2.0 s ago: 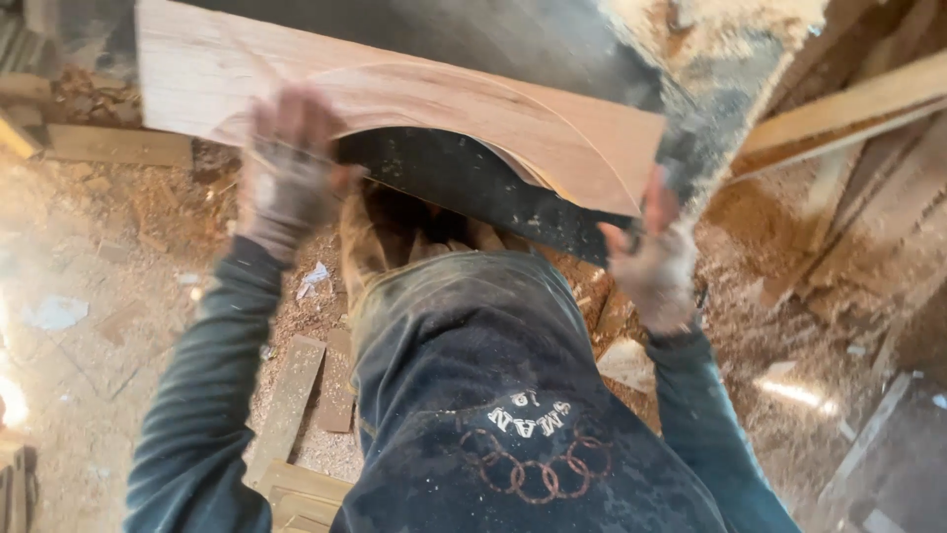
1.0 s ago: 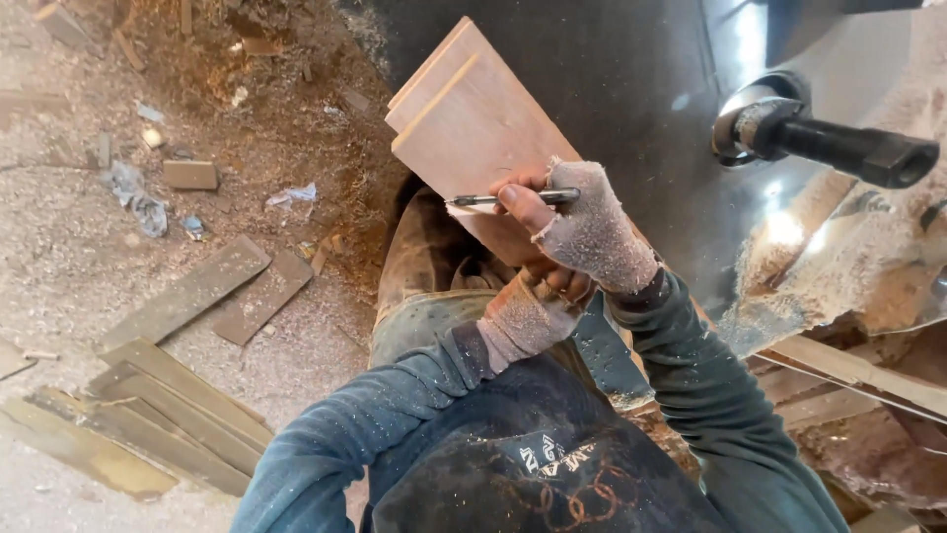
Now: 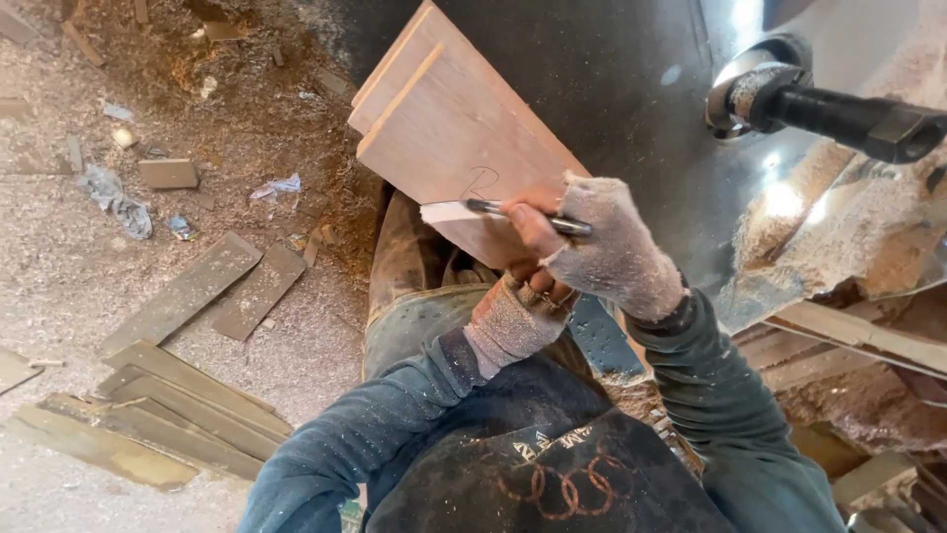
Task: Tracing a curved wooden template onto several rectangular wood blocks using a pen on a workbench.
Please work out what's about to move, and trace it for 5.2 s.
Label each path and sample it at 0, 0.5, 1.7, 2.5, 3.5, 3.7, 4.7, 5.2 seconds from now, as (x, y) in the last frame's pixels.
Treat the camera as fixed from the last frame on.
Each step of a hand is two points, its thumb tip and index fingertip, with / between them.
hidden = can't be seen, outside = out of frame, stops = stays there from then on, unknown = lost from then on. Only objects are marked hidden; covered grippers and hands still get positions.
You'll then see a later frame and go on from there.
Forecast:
curved wooden template: (518, 249) (568, 245) (618, 266) (657, 292) (511, 247) (614, 250) (625, 264) (395, 109)
black and silver pen: (528, 216) (640, 233) (740, 307) (713, 438) (535, 216) (461, 213) (780, 421) (587, 305)
wood board with arched notch: (518, 178) (536, 182) (622, 212) (696, 266) (536, 189) (536, 197) (609, 257) (609, 257)
left hand: (580, 294)/(574, 283) (576, 291)/(585, 269) (590, 316)/(640, 288) (613, 322)/(662, 300) (577, 299)/(587, 272) (558, 299)/(544, 291) (584, 240)/(598, 196) (366, 166)/(294, 112)
right hand: (569, 210)/(561, 220) (627, 223)/(614, 226) (749, 299)/(732, 296) (722, 432)/(703, 423) (530, 235)/(547, 224) (454, 215)/(467, 219) (760, 411)/(762, 395) (550, 289)/(555, 285)

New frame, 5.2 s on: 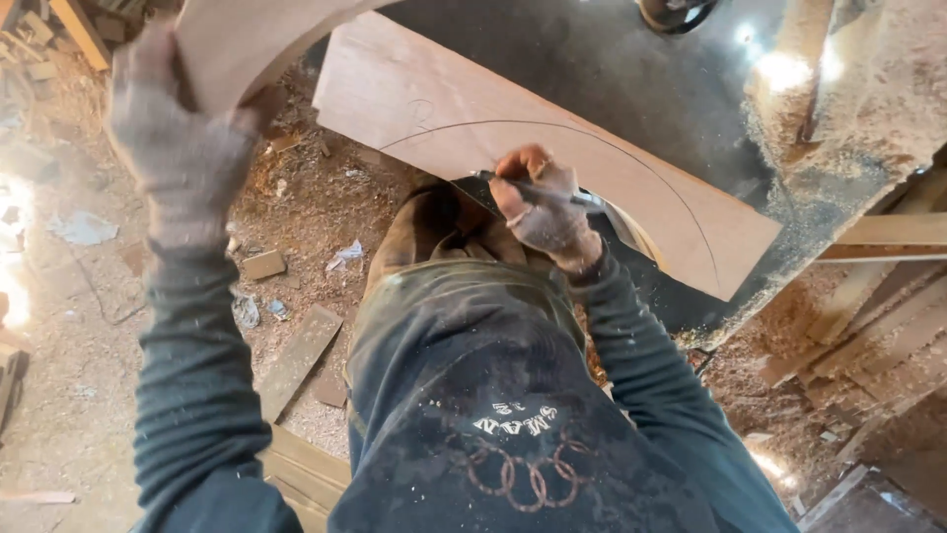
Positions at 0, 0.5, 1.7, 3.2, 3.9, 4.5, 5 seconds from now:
curved wooden template: (274, 22) (182, 100) outside hidden hidden hidden outside
black and silver pen: (540, 191) (506, 166) (551, 168) (530, 268) (764, 272) (784, 273) (681, 218)
wood board with arched notch: (547, 141) (547, 141) (547, 141) (460, 259) (666, 111) (706, 108) (584, 119)
wood board with arched notch: (527, 128) (527, 128) (527, 128) (527, 128) (544, 127) (509, 256) (442, 127)
left hand: (274, 83)/(189, 29) (216, 227)/(154, 222) (203, 80)/(130, 53) (359, 252)/(347, 236) (509, 139)/(544, 110) (514, 258)/(531, 227) (536, 233)/(542, 206)
right hand: (496, 183)/(500, 179) (470, 155)/(462, 156) (508, 136)/(503, 123) (513, 288)/(527, 242) (702, 245)/(782, 227) (724, 248)/(821, 224) (637, 207)/(700, 155)

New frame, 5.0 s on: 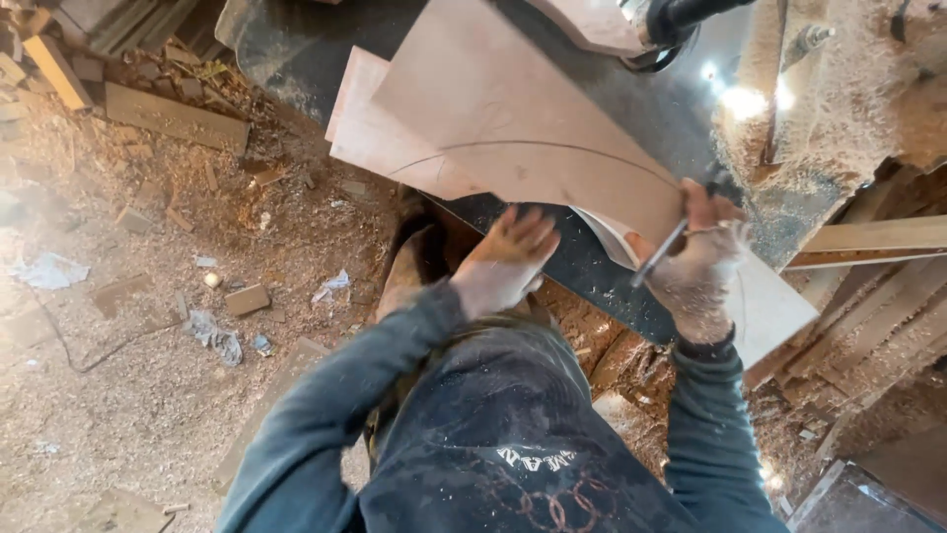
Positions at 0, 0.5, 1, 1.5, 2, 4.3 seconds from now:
curved wooden template: (592, 22) (592, 22) (592, 22) outside outside outside
black and silver pen: (670, 241) (636, 181) (603, 126) (492, 150) (371, 24) outside
wood board with arched notch: (577, 155) (537, 176) stops
left hand: (537, 260)/(541, 235) (329, 299)/(317, 295) (307, 153)/(288, 136) (412, 3)/outside outside outside
right hand: (630, 233)/(684, 185) (581, 163)/(608, 117) (597, 134)/(608, 84) (499, 161)/(494, 130) (368, 34)/(374, 2) outside

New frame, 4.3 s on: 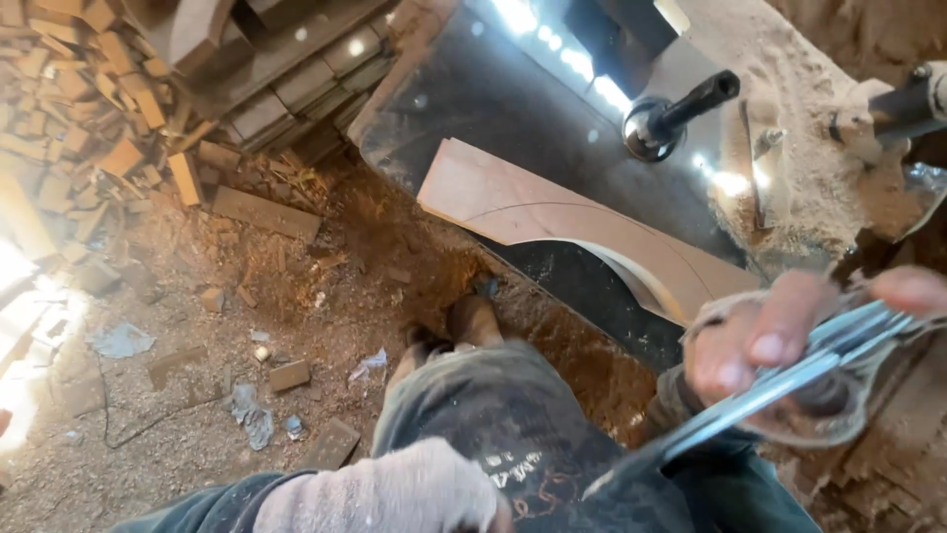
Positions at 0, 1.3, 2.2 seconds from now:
wood board with arched notch: (584, 225) (576, 217) (599, 180)
left hand: outside (538, 325)/(536, 322) (484, 351)/(486, 329)
right hand: (822, 363)/(849, 320) (605, 257)/(610, 190) (635, 219)/(651, 161)

